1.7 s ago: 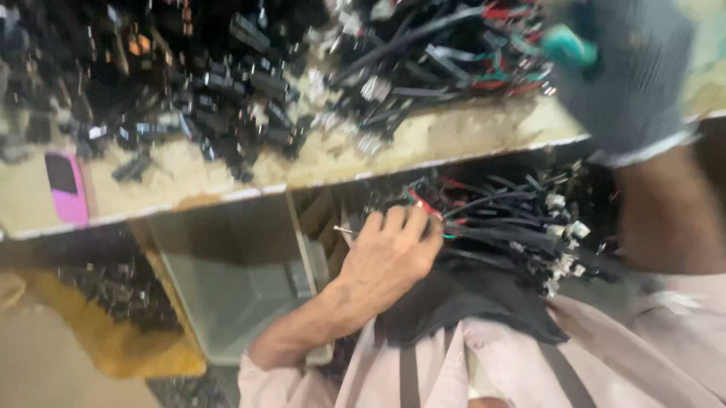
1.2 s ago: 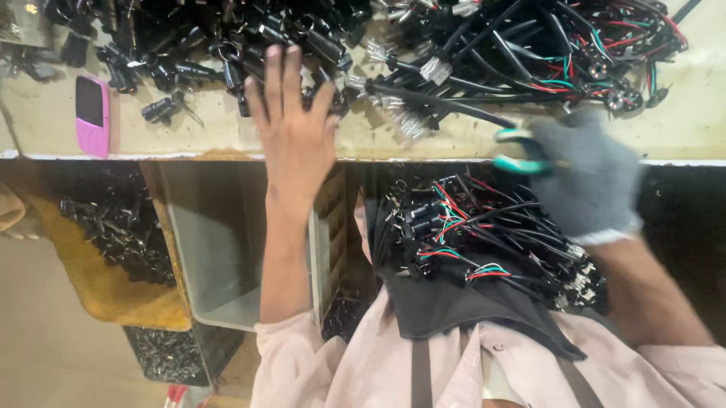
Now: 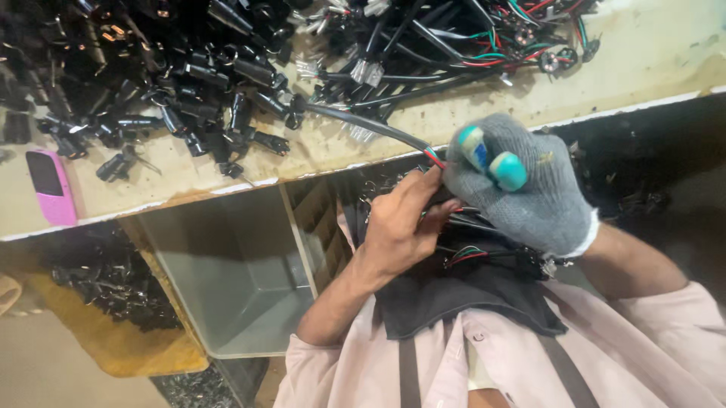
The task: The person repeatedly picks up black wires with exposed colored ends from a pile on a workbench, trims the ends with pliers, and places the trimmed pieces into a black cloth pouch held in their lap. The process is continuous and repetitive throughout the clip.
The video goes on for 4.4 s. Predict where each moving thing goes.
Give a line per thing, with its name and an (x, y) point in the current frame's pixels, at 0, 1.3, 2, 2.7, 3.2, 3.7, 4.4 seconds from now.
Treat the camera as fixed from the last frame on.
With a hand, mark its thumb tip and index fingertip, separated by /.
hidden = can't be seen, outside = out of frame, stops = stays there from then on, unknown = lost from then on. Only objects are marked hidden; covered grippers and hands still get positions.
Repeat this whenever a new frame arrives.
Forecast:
teal-handled pliers: (491, 159) (473, 129) (516, 208) (578, 89) (490, 36) outside (523, 108)
black cable with colored ends: hidden (420, 59) (431, 93) (408, 106) (418, 113) (486, 187) hidden
black lock barrel: hidden (255, 65) (418, 190) (418, 196) (434, 227) hidden hidden
left hand: (450, 205)/(440, 170) (273, 74)/(253, 50) (426, 207)/(430, 167) (439, 201)/(437, 172) (461, 242)/(464, 145) (415, 249)/(422, 208) (387, 227)/(357, 170)
right hand: (467, 182)/(469, 167) (484, 122)/(474, 104) (459, 171)/(454, 161) (479, 146)/(477, 140) (470, 74)/(469, 60) (577, 3)/outside (501, 101)/(521, 65)

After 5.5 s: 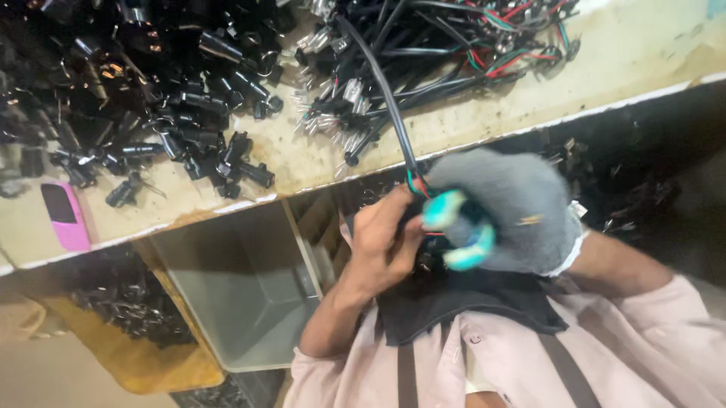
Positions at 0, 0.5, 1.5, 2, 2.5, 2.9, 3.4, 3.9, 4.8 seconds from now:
teal-handled pliers: (459, 230) (493, 226) (463, 169) (510, 111) (593, 150) (467, 44) (532, 103) (480, 157) (497, 151)
black cable with colored ends: hidden hidden (423, 70) (424, 88) (400, 103) (390, 123) (463, 197) hidden hidden
black lock barrel: hidden hidden hidden (344, 173) (414, 205) (414, 245) hidden hidden hidden
black cable with colored ends: hidden hidden hidden hidden hidden hidden hidden (400, 149) (368, 140)
left hand: (434, 213)/(430, 181) (445, 205)/(443, 186) (280, 111)/(252, 89) (353, 175)/(355, 137) (441, 212)/(437, 180) (478, 266)/(475, 229) (366, 187)/(378, 151) (226, 95)/(222, 74) (437, 193)/(435, 174)
right hand: (438, 223)/(432, 204) (453, 218)/(444, 197) (465, 140)/(458, 127) (457, 140)/(460, 137) (457, 178)/(452, 167) (423, 75)/(428, 75) (542, 84)/(534, 77) (495, 149)/(487, 128) (454, 184)/(456, 174)

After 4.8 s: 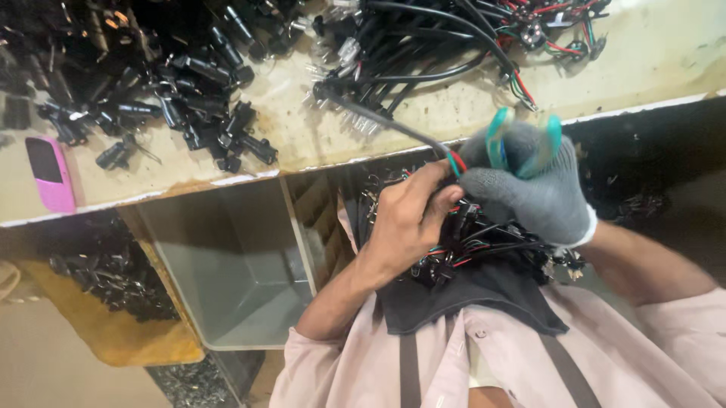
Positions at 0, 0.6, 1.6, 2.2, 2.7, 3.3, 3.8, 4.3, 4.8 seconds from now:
teal-handled pliers: (523, 147) (529, 99) (591, 84) (612, 167) (547, 63) (493, 69) (499, 166) (554, 32) (516, 45)
black cable with colored ends: (388, 122) (500, 204) hidden hidden hidden hidden hidden hidden hidden
black cable with colored ends: hidden hidden (482, 30) (384, 98) (496, 182) hidden hidden hidden hidden
black lock barrel: hidden hidden (351, 152) (420, 196) hidden hidden hidden hidden hidden
black cable with colored ends: hidden hidden hidden hidden hidden (427, 75) (428, 69) (418, 81) (494, 180)
black lock barrel: hidden hidden hidden hidden hidden (389, 160) (427, 169) (417, 213) hidden
left hand: (453, 186)/(453, 165) (454, 237)/(480, 179) (363, 169)/(351, 120) (442, 202)/(441, 179) (431, 237)/(465, 191) (392, 188)/(395, 147) (432, 169)/(443, 154) (437, 208)/(435, 157) (402, 220)/(425, 173)
right hand: (474, 177)/(476, 168) (504, 104)/(520, 89) (520, 125)/(537, 115) (474, 194)/(480, 171) (509, 79)/(535, 58) (480, 86)/(493, 74) (465, 179)/(464, 153) (467, 81)/(461, 89) (497, 89)/(505, 40)

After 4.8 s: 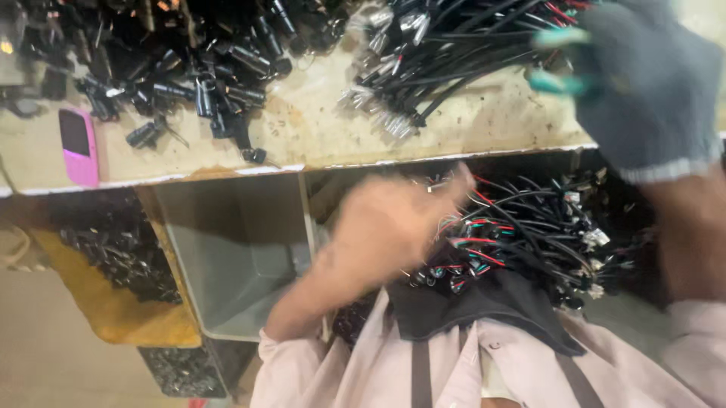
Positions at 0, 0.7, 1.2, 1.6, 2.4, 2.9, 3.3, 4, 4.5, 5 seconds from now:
teal-handled pliers: (561, 63) (581, 114) (557, 123) (548, 133) (618, 96) (607, 114) (551, 137) (543, 207) outside (504, 32)
black cable with colored ends: hidden (476, 89) (475, 85) (473, 89) (444, 129) (525, 197) hidden hidden hidden hidden
black lock barrel: hidden (318, 44) (418, 170) (460, 192) (449, 222) hidden hidden hidden hidden hidden
black cable with colored ends: hidden hidden hidden hidden hidden (501, 101) (506, 83) (481, 102) (500, 150) hidden
black lock barrel: hidden hidden hidden hidden hidden hidden (316, 33) (467, 206) hidden hidden
bunch of black cables: hidden hidden hidden hidden hidden hidden hidden (503, 43) (503, 43) (444, 39)
left hand: (423, 226)/(453, 182) (322, 61)/(312, 28) (442, 191)/(421, 145) (468, 205)/(478, 177) (463, 230)/(458, 187) (440, 258)/(458, 223) (324, 40)/(311, 17) (475, 215)/(475, 184) (533, 270)/(553, 208) (260, 109)/(211, 85)
right hand: (535, 106)/(552, 58) (566, 117)/(588, 104) (563, 135)/(566, 112) (534, 141)/(541, 110) (497, 168)/(501, 156) (614, 115)/(627, 101) (552, 148)/(566, 124) (492, 212)/(504, 202) (650, 99)/(663, 105) (534, 41)/(515, 14)

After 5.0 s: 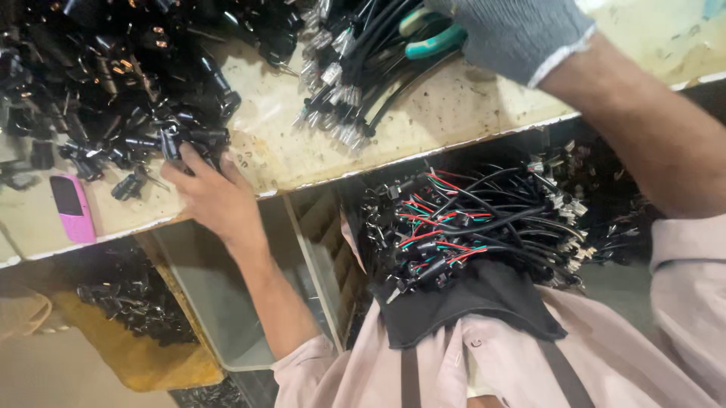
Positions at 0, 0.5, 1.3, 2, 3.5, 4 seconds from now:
teal-handled pliers: (433, 34) (611, 29) (517, 118) (515, 100) (464, 149) (558, 141)
bunch of black cables: (380, 51) (444, 39) (418, 37) stops
black lock barrel: (204, 153) (239, 151) (417, 172) (440, 184) hidden hidden
black cable with colored ends: hidden hidden (448, 67) (469, 46) hidden hidden
black cable with colored ends: hidden hidden hidden hidden (421, 78) (431, 110)
left hand: (227, 146)/(176, 133) (254, 152)/(214, 135) (425, 190)/(427, 164) (443, 196)/(447, 166) (271, 50)/(284, 2) (427, 195)/(428, 171)
right hand: (463, 37)/(439, 16) (584, 23)/(583, 7) (513, 128)/(536, 112) (538, 106)/(544, 84) (479, 133)/(478, 126) (487, 164)/(487, 149)

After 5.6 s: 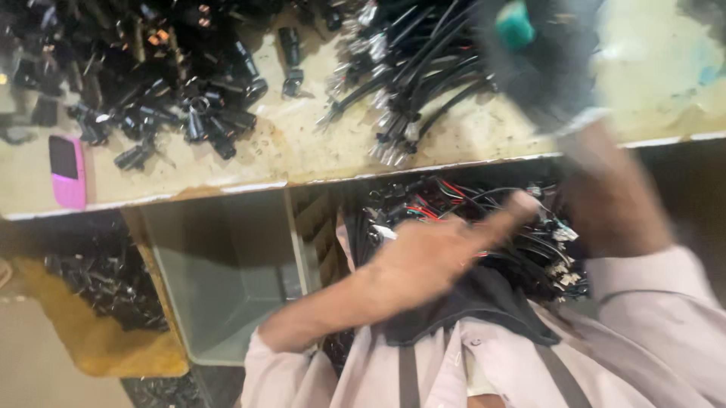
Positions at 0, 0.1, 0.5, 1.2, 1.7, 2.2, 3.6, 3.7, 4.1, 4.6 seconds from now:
teal-handled pliers: (516, 25) (510, 19) (503, 172) (516, 194) (640, 125) hidden (511, 134) (514, 133) (467, 149) (554, 112)
black cable with colored ends: (510, 190) (520, 223) hidden hidden hidden hidden hidden hidden hidden hidden
black cable with colored ends: hidden hidden (461, 53) (428, 137) (442, 140) hidden hidden hidden hidden hidden
black lock barrel: hidden hidden hidden (445, 200) (453, 218) hidden hidden hidden hidden hidden
black cable with colored ends: hidden hidden hidden hidden hidden hidden (459, 85) (461, 83) (414, 83) (471, 50)
black lock barrel: hidden hidden hidden hidden hidden hidden (314, 51) (309, 52) (386, 80) (379, 127)
left hand: (471, 251)/(523, 206) (422, 264)/(456, 219) (315, 46)/(270, 16) (459, 196)/(459, 175) (462, 227)/(459, 162) (216, 95)/(137, 58) (314, 62)/(301, 26) (312, 59)/(298, 25) (387, 92)/(380, 60) (402, 134)/(404, 105)
right hand: (476, 23)/(484, 0) (542, 38)/(550, 21) (512, 159)/(523, 152) (470, 209)/(468, 198) (489, 158)/(491, 148) unknown

